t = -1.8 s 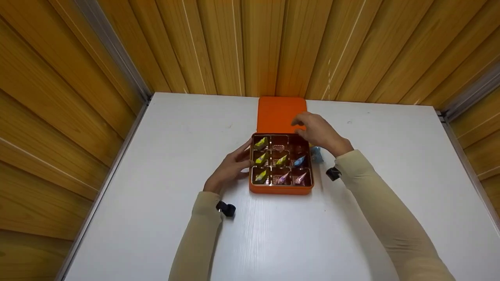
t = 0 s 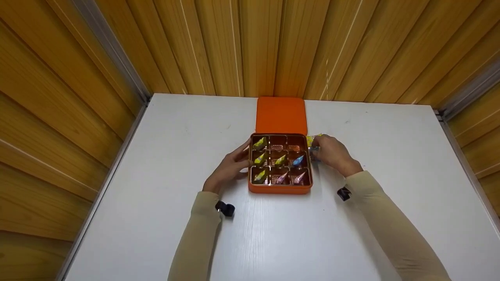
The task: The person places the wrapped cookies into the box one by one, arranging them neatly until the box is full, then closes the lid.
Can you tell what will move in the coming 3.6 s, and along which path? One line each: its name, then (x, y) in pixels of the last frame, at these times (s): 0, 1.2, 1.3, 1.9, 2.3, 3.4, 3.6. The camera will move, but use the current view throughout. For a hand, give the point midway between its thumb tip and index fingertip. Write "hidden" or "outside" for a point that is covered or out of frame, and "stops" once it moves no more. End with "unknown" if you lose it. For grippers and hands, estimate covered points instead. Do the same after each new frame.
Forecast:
blue wrapped cookie: (315, 153) (316, 152) (316, 153) (317, 153) (318, 152) (321, 146) (321, 144)
right hand: (317, 151) (322, 156) (321, 156) (323, 157) (323, 155) (326, 149) (326, 147)

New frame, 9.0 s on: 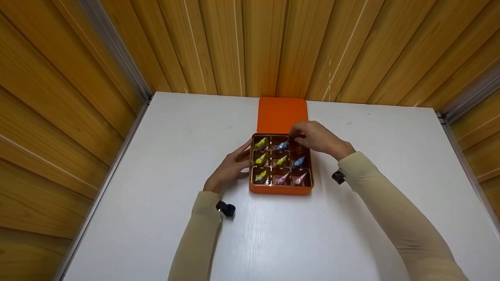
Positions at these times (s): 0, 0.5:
right hand: (297, 141) (308, 134)

